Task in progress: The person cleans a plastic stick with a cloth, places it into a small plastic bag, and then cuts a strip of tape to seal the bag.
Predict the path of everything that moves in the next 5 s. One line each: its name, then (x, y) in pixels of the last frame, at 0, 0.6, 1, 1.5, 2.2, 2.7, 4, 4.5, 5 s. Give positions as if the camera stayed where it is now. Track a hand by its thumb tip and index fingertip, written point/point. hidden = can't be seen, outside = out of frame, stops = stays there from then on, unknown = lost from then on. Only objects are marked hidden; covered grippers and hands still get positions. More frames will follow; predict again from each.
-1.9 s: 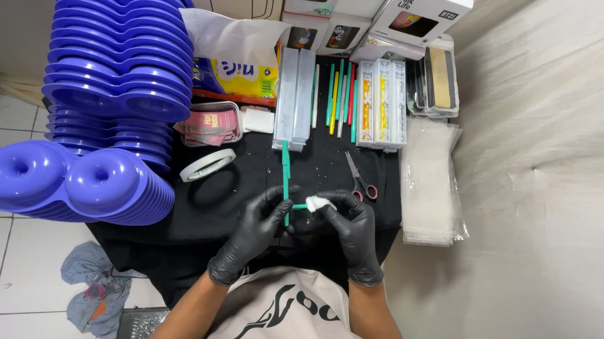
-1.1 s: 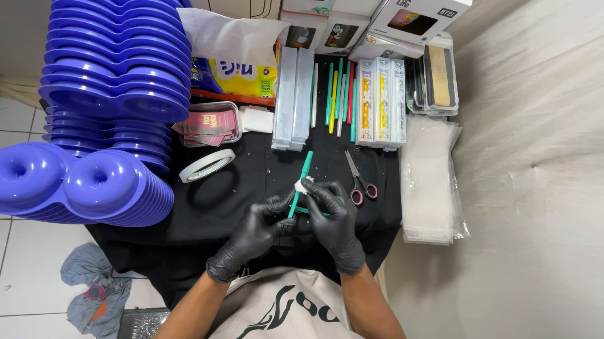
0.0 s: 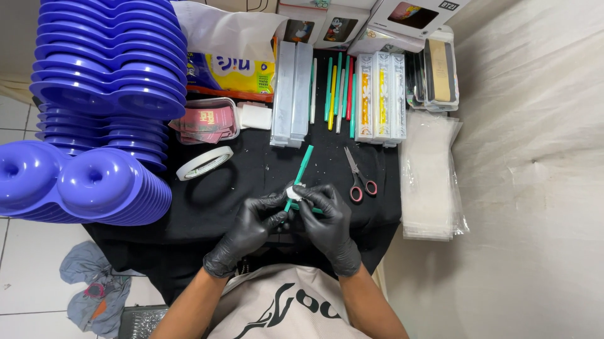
teal plastic pen: (299, 178) (302, 182) (314, 191) (311, 179) (305, 179) (297, 173) (300, 180) (290, 202) (291, 206)
crumpled white wipe: (294, 193) (321, 159) (311, 180) (336, 160) (330, 165) (296, 204) (323, 179) (317, 176) (309, 170)
right hand: (300, 197)/(296, 188) (326, 163)/(325, 153) (320, 189)/(319, 185) (334, 164)/(343, 154) (330, 170)/(339, 163) (299, 203)/(295, 199) (317, 181)/(322, 171) (314, 177)/(318, 168) (315, 173)/(311, 165)

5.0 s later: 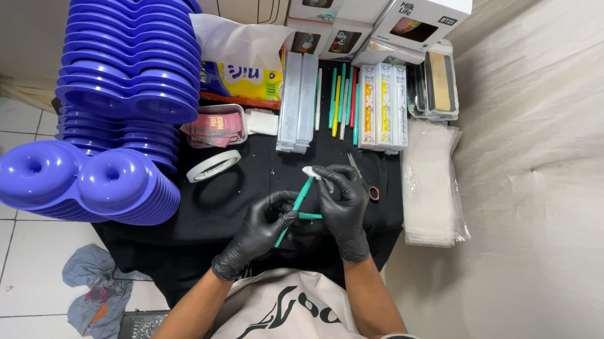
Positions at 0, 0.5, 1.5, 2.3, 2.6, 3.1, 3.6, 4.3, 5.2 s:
teal plastic pen: (294, 209) (293, 209) (292, 205) (284, 198) (283, 199) (285, 200) (286, 198) (282, 196) (286, 192)
crumpled white wipe: (313, 173) (305, 196) (324, 177) (324, 181) (290, 185) (320, 184) (291, 206) (294, 191) (301, 183)
left hand: (297, 214)/(297, 196) (297, 211)/(301, 201) (288, 205)/(296, 192) (279, 199)/(287, 188) (281, 201)/(287, 191) (281, 199)/(290, 189) (281, 200)/(287, 192) (282, 194)/(285, 189) (286, 192)/(292, 183)
right hand: (319, 176)/(315, 168) (305, 192)/(299, 185) (321, 174)/(322, 170) (324, 178)/(325, 174) (298, 189)/(293, 182) (316, 183)/(317, 176) (288, 204)/(286, 198) (295, 189)/(292, 183) (302, 183)/(298, 174)

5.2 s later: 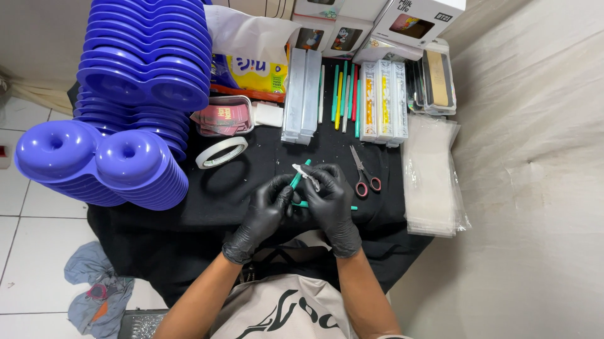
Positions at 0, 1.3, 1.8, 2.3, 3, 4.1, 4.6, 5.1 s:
teal plastic pen: (292, 187) (325, 148) (328, 145) (332, 147) (332, 145) (332, 151) (334, 151) (333, 141)
crumpled white wipe: (307, 176) (333, 142) (342, 133) (354, 131) (347, 137) (357, 134) (346, 159) (354, 150)
left hand: (291, 187)/(297, 179) (318, 141)/(331, 142) (324, 141)/(333, 141) (325, 142)/(334, 142) (338, 144)/(340, 137) (341, 155)/(337, 138) (335, 159)/(338, 137) (333, 147)/(333, 130)
right hand: (307, 177)/(303, 167) (336, 141)/(334, 134) (342, 135)/(346, 128) (351, 130)/(358, 125) (344, 137)/(349, 133) (352, 132)/(359, 128) (344, 154)/(340, 153) (354, 147)/(355, 142)

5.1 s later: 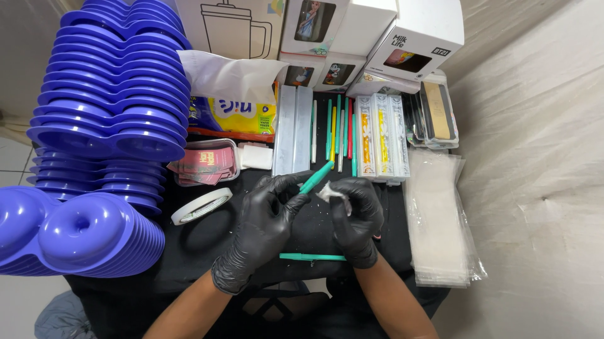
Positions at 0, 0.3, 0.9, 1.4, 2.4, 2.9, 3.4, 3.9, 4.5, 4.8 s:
teal plastic pen: (309, 186) (297, 183) (312, 192) (318, 169) (326, 175) (328, 186) (326, 181) (316, 180) (318, 162) (316, 167)
crumpled white wipe: (332, 194) (331, 181) (334, 183) (326, 186) (320, 192) (340, 176) (348, 165) (323, 180) (314, 183) (315, 188)
left hand: (309, 192)/(308, 173) (299, 184)/(298, 175) (321, 203)/(319, 175) (298, 188)/(306, 190) (309, 196)/(312, 194) (304, 199)/(316, 191) (320, 210)/(318, 188) (308, 200)/(305, 190) (320, 205)/(305, 179) (297, 200)/(296, 191)
right hand: (331, 190)/(333, 185) (329, 180)/(334, 174) (334, 179)/(334, 179) (323, 186)/(332, 180) (318, 192)/(323, 185) (341, 174)/(343, 167) (350, 164)/(353, 157) (318, 178)/(323, 171) (311, 181)/(315, 175) (302, 182)/(313, 177)

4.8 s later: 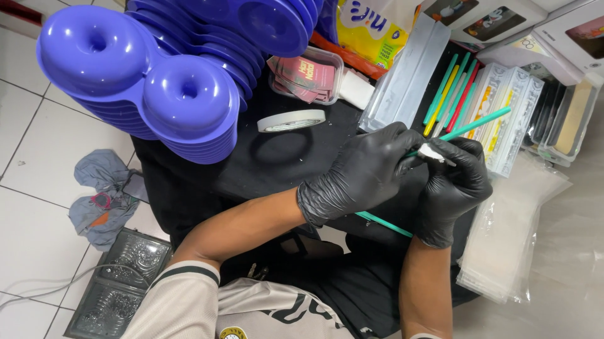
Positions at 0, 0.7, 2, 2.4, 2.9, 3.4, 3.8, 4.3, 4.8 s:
teal plastic pen: (458, 132) (466, 110) (462, 159) (447, 156) (441, 150) (472, 136) (444, 152) (460, 153) (413, 185)
crumpled white wipe: (433, 153) (515, 137) (544, 161) (543, 151) (550, 150) (529, 144) (551, 149) (536, 163) (549, 215)
left hand: (412, 159)/(417, 149) (443, 157)/(434, 132) (427, 169)/(422, 166) (411, 168)/(399, 176) (419, 154)/(408, 150) (435, 154)/(424, 150) (425, 159)/(419, 155) (439, 159)/(429, 157) (386, 192)/(386, 179)
right hand: (421, 141)/(437, 141) (474, 139)/(481, 140) (477, 151)/(469, 151) (495, 145)/(482, 144) (507, 143)/(500, 141) (470, 141)/(475, 134) (493, 138)/(491, 137) (458, 145)/(469, 144) (456, 191)/(466, 190)

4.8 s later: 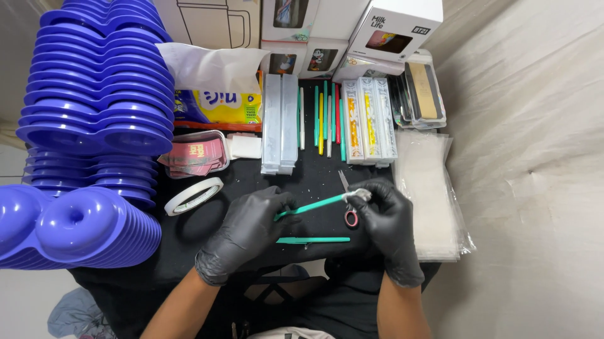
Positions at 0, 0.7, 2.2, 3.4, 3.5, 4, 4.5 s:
teal plastic pen: (316, 204) (312, 235) (307, 227) (358, 219) (356, 222) (352, 223) (317, 228)
crumpled white wipe: (359, 195) (342, 205) (315, 199) stops
long translucent plastic pen case: (289, 120) (289, 120) (278, 132) (253, 226) (252, 227) (249, 228) (257, 232)
left hand: (298, 219)/(292, 210) (298, 249)/(301, 234) (261, 162)/(287, 155) (300, 225)/(296, 202) (301, 226)/(295, 201) (298, 229)/(294, 203) (306, 238)/(307, 211)
right hand: (344, 195)/(351, 190) (339, 210)/(341, 191) (318, 232)/(319, 225) (384, 216)/(372, 216) (381, 219)/(370, 217) (373, 220)/(366, 220) (330, 228)/(329, 221)

